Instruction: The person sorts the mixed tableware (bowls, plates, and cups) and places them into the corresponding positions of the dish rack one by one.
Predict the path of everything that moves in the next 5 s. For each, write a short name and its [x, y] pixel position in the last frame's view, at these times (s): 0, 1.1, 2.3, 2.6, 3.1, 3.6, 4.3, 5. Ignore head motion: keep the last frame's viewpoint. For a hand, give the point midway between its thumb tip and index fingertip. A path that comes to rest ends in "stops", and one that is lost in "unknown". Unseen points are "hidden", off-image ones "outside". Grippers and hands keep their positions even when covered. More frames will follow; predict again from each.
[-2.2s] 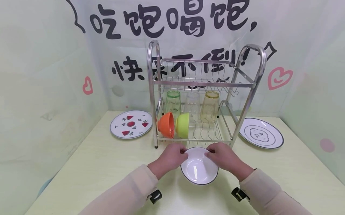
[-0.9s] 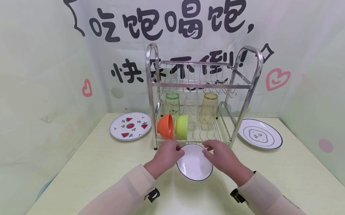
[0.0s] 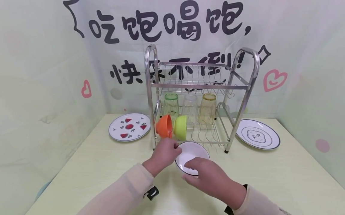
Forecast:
white ribbed bowl with dark rim: [192, 158] [193, 158] [195, 149] [200, 142] [203, 131] [203, 124] [200, 124] [197, 126]
left hand: [172, 152] [173, 150] [168, 135] [163, 132] [153, 125] [147, 119] [150, 113] [150, 115]
right hand: [179, 172] [183, 173] [193, 154] [197, 144] [201, 129] [202, 120] [198, 118] [195, 120]

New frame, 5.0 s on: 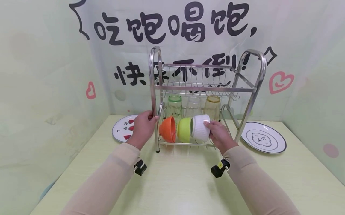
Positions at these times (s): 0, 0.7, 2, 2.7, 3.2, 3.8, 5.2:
left hand: [154, 116] [154, 117] [153, 119] [153, 119] [153, 120] [151, 121] [130, 125]
right hand: [199, 122] [197, 123] [198, 126] [198, 126] [199, 126] [200, 127] [206, 130]

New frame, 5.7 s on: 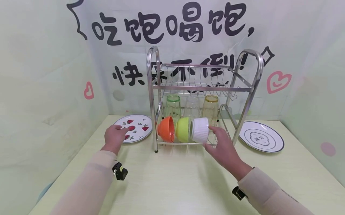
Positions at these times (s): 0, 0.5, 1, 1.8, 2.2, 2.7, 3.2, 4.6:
left hand: [119, 129] [115, 134] [110, 138] [113, 142] [116, 142] [116, 141] [117, 141] [112, 143]
right hand: [202, 136] [200, 143] [196, 148] [194, 155] [195, 154] [197, 156] [200, 157] [201, 158]

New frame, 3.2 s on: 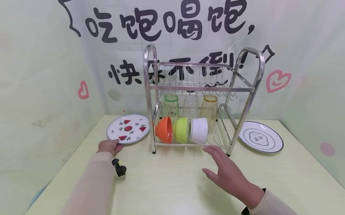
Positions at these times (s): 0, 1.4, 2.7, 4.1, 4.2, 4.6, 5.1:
watermelon pattern plate: [128, 128] [126, 131] [111, 124] [109, 117] [108, 117] [116, 118] [135, 122]
left hand: [113, 142] [108, 144] [90, 146] [84, 135] [84, 135] [88, 131] [103, 130]
right hand: [199, 159] [200, 160] [199, 160] [198, 159] [197, 159] [197, 156] [198, 151]

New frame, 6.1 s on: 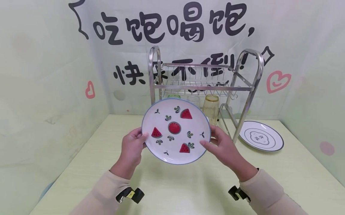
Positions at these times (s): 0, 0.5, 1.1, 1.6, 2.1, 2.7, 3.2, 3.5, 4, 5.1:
watermelon pattern plate: [175, 129] [185, 128] [191, 126] [195, 125] [197, 121] [207, 107] [212, 90] [218, 77] [230, 54] [242, 38]
left hand: [143, 130] [153, 128] [158, 126] [161, 125] [164, 121] [151, 112] [147, 105] [148, 104] [152, 105] [153, 107]
right hand: [197, 134] [201, 132] [205, 126] [209, 122] [212, 118] [223, 104] [233, 87] [243, 74] [250, 53] [255, 37]

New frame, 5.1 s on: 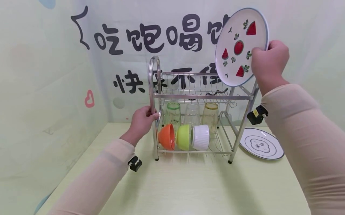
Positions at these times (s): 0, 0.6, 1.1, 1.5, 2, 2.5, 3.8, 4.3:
watermelon pattern plate: [239, 48] [232, 58] [230, 64] [228, 67] [228, 69] [228, 70] [229, 71] [231, 72]
right hand: [252, 46] [238, 56] [235, 61] [233, 64] [231, 65] [231, 67] [232, 67] [233, 69]

